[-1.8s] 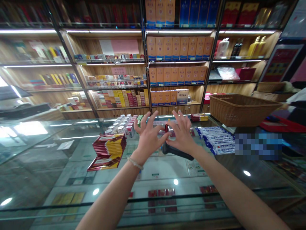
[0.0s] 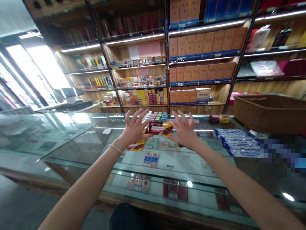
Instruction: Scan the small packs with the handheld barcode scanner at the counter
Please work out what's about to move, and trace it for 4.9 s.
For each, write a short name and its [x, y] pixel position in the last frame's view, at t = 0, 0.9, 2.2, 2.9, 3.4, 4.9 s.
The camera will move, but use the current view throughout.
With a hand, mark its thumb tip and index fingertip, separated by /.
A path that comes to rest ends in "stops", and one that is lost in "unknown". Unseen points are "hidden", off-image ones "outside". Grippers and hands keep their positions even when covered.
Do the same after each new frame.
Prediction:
red and yellow small pack: [160, 129] [134, 147] [135, 148] [134, 148] [133, 143] [133, 143]
left hand: [152, 135]/[151, 122] [126, 153]/[127, 143] [123, 151]/[126, 147] [125, 152]/[128, 143] [126, 152]/[129, 140] [193, 121]/[192, 113]
right hand: [167, 136]/[170, 123] [138, 153]/[141, 142] [143, 152]/[144, 146] [142, 152]/[143, 143] [138, 152]/[139, 138] [211, 123]/[212, 115]

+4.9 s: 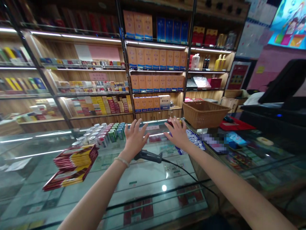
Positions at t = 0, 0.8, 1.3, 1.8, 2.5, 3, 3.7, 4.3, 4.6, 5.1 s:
red and yellow small pack: [175, 122] [175, 122] [175, 122] [175, 122] [174, 120] [174, 121] [174, 121] [167, 117] [154, 120] [140, 129]
left hand: [148, 133]/[147, 124] [166, 124]/[165, 118] [170, 123]/[168, 115] [170, 125]/[169, 118] [170, 123]/[169, 120] [171, 124]/[168, 119] [169, 126]/[169, 119] [160, 123]/[161, 114] [146, 127]/[146, 118] [130, 136]/[130, 124]
right hand: [164, 132]/[165, 124] [181, 124]/[181, 118] [180, 123]/[178, 116] [179, 124]/[178, 117] [179, 123]/[178, 119] [180, 123]/[179, 120] [180, 125]/[178, 119] [174, 121]/[172, 114] [162, 124]/[160, 116] [150, 132]/[148, 123]

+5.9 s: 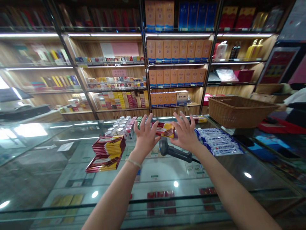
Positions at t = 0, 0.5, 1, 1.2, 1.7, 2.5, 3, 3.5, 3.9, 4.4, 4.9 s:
red and yellow small pack: [165, 130] [165, 132] [170, 137] [173, 139] [167, 130] [164, 129] [153, 128] [153, 130] [153, 130] [151, 129] [150, 128]
black handheld barcode scanner: [174, 151] [174, 151] [174, 151] [174, 151] [174, 151] [174, 151] [174, 151] [169, 148] [176, 134] [167, 139] [166, 139]
left hand: [159, 137]/[158, 123] [162, 136]/[162, 125] [168, 140]/[167, 127] [169, 142]/[169, 128] [167, 139]/[156, 119] [161, 135]/[158, 122] [150, 134]/[146, 123] [149, 137]/[147, 125] [149, 137]/[146, 125] stops
right hand: [171, 137]/[171, 124] [168, 139]/[167, 125] [170, 138]/[169, 121] [169, 138]/[167, 125] [172, 136]/[172, 124] [169, 135]/[171, 119] [164, 154]/[169, 130] [165, 158]/[168, 145] [173, 141]/[174, 134] [165, 149]/[165, 138] [166, 149]/[167, 139]

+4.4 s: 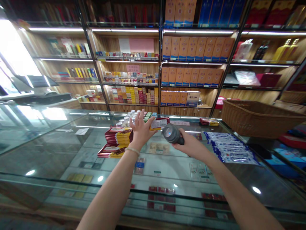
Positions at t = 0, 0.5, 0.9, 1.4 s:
black handheld barcode scanner: [175, 136] [175, 136] [180, 131] [181, 135]
right hand: [172, 145]/[173, 135] [172, 146]/[174, 136] [177, 138]/[180, 130] [180, 140]/[184, 135]

